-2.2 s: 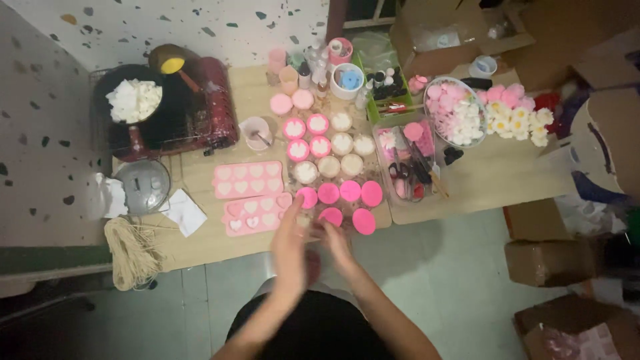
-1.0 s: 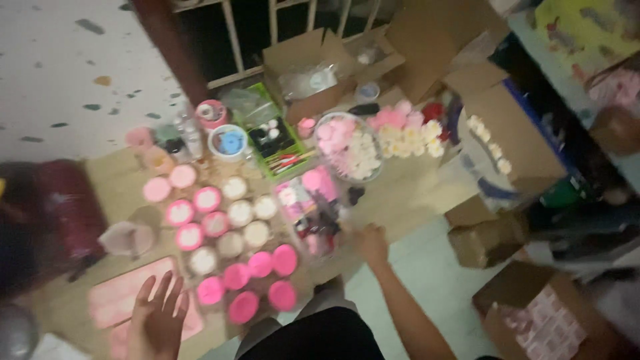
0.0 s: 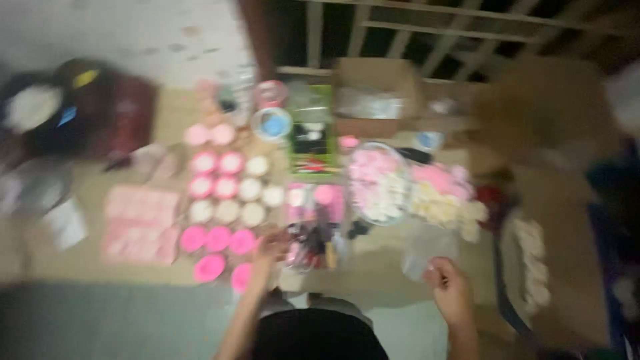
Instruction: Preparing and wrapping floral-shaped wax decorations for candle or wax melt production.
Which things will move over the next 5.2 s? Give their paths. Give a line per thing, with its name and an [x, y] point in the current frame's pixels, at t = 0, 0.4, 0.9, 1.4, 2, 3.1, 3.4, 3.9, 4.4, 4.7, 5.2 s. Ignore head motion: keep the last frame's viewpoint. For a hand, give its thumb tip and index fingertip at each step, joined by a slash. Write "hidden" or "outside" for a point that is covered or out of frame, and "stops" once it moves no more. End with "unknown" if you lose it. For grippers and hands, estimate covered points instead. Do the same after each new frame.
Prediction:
clear plastic measuring jug: [428, 252] [297, 232] [77, 264] [49, 249] [45, 243] stops
small plastic cup with pink wax: [148, 161] [148, 161] [148, 161] [148, 161] [148, 161] [148, 161] [148, 161] [148, 161] [162, 147] stops
small metal spoon: [150, 171] [150, 171] [150, 171] [150, 171] [150, 171] [150, 171] [150, 171] [150, 146] [142, 140] [144, 132] [143, 131]
left hand: [277, 252]/[279, 235] [246, 278]/[226, 219] [59, 263]/[10, 283] [35, 257]/outside [16, 275]/[16, 284] [145, 227]/[145, 205] [86, 213]/[102, 204] [163, 183]/[149, 161] [172, 153]/[160, 138] stops
right hand: [432, 273]/[428, 270] [289, 254]/[281, 231] [190, 232]/[185, 207] [203, 233]/[201, 212] [251, 242]/[249, 224] [108, 233]/[120, 209] [177, 189]/[180, 170] [162, 154]/[162, 149] [158, 135]/[166, 136] [156, 122]/[162, 126] [150, 122]/[157, 123]

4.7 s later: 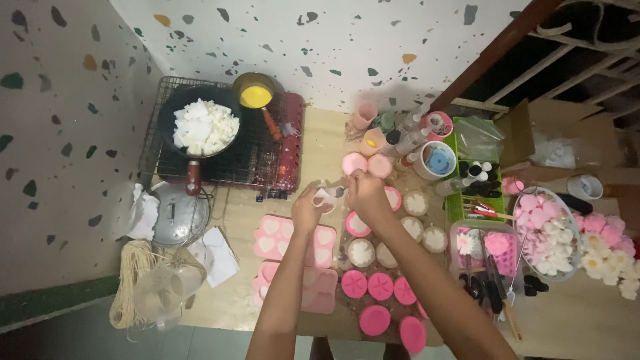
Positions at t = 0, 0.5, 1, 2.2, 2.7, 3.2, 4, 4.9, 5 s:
small metal spoon: [342, 191] [342, 190] [332, 183] hidden [331, 183] [341, 194] [344, 198] stops
right hand: [349, 178]/[350, 181] [343, 177]/[346, 178] [333, 182]/[331, 182] [333, 202]/[325, 198] [336, 179]/[332, 177] [348, 195]/[345, 191] [352, 184]/[355, 190] [362, 221]/[355, 210] [364, 216]/[358, 207]

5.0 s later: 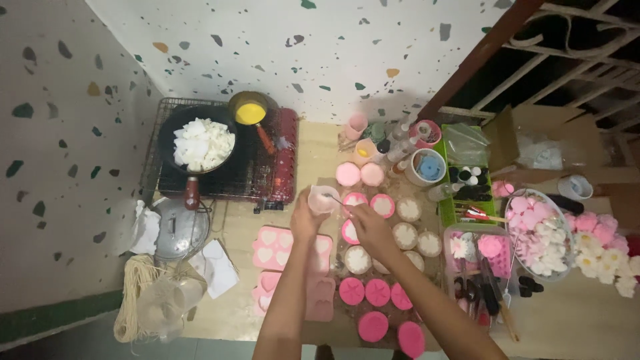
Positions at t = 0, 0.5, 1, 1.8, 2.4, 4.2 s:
small metal spoon: [336, 201] [321, 197] stops
bunch of small dark bottles: [529, 286] [529, 286] [529, 286] [529, 286] [516, 278] [393, 178]
left hand: [330, 216]/[309, 189] [298, 268]/[291, 258] [340, 317]/[331, 285] [521, 323]/[544, 317] outside [274, 329]/[282, 326]
right hand: [350, 217]/[345, 209] [343, 219]/[344, 214] [340, 344]/[324, 312] [567, 359]/[558, 327] [511, 291]/[506, 273] [419, 199]/[413, 189]

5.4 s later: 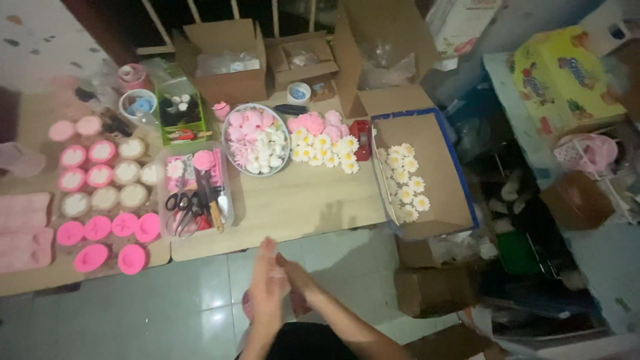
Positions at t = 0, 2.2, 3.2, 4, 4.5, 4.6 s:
roll of cling film with green print: hidden [326, 259] [309, 211] [313, 205] stops
left hand: [276, 269]/[268, 245] [232, 267]/[244, 258] [264, 222]/[257, 224] [266, 216]/[260, 218] [266, 210]/[253, 217] [266, 209]/[254, 216]
right hand: [278, 256]/[274, 257] [406, 214]/[396, 218] [362, 196]/[361, 197] [297, 199]/[296, 198] [302, 192]/[301, 192] [301, 191]/[302, 191]

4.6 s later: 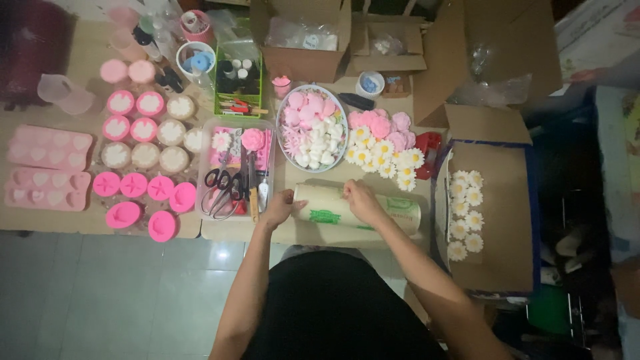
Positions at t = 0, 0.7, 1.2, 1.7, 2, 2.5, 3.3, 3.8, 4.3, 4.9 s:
roll of cling film with green print: [357, 208] [352, 210] [350, 207] [351, 205] [352, 201] [342, 209] [354, 212] [354, 209] [353, 205] [341, 224]
left hand: [306, 202]/[292, 206] [346, 195]/[340, 194] [340, 183]/[340, 184] [337, 181]/[334, 185] [337, 178]/[333, 181] [337, 179]/[335, 181] [317, 182]/[319, 179] [315, 180]/[314, 178] [317, 187]/[317, 184] [310, 185]/[319, 179]
right hand: [347, 193]/[348, 193] [350, 188]/[350, 184] [367, 195]/[365, 191] [371, 197]/[367, 196] [368, 216]/[370, 182] [365, 234]/[362, 194] [349, 185]/[347, 183] [355, 184]/[353, 185] [399, 194]/[413, 188] [401, 186]/[409, 170]

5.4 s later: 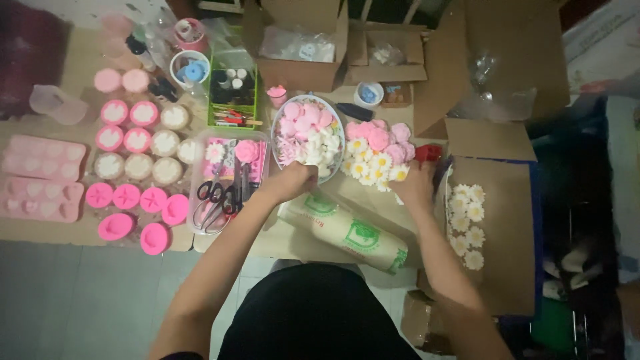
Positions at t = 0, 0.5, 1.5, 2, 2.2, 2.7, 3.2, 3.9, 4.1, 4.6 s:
white wax daisy with yellow center: [400, 175] [319, 181] [304, 204] [302, 204] [302, 207] [270, 201] [283, 201] [293, 191] [288, 194] [314, 193]
large black-handled scissors: [230, 196] [230, 196] [230, 196] [230, 196] [230, 196] [230, 196] [223, 191] [250, 210] [346, 280] [376, 266]
left hand: [309, 186]/[311, 184] [313, 189]/[313, 188] [308, 175]/[311, 175] [311, 189]/[310, 186] [309, 183]/[306, 178] [317, 195]/[312, 187] [328, 187]/[320, 188] [313, 181]/[309, 175] stops
right hand: [392, 183]/[405, 165] [329, 181]/[324, 170] [318, 195]/[311, 189] [315, 208]/[308, 189] [319, 209]/[311, 193] [321, 202]/[319, 195] [228, 192]/[243, 193] [295, 215]/[295, 217] [368, 290]/[373, 291] [376, 294]/[365, 282]

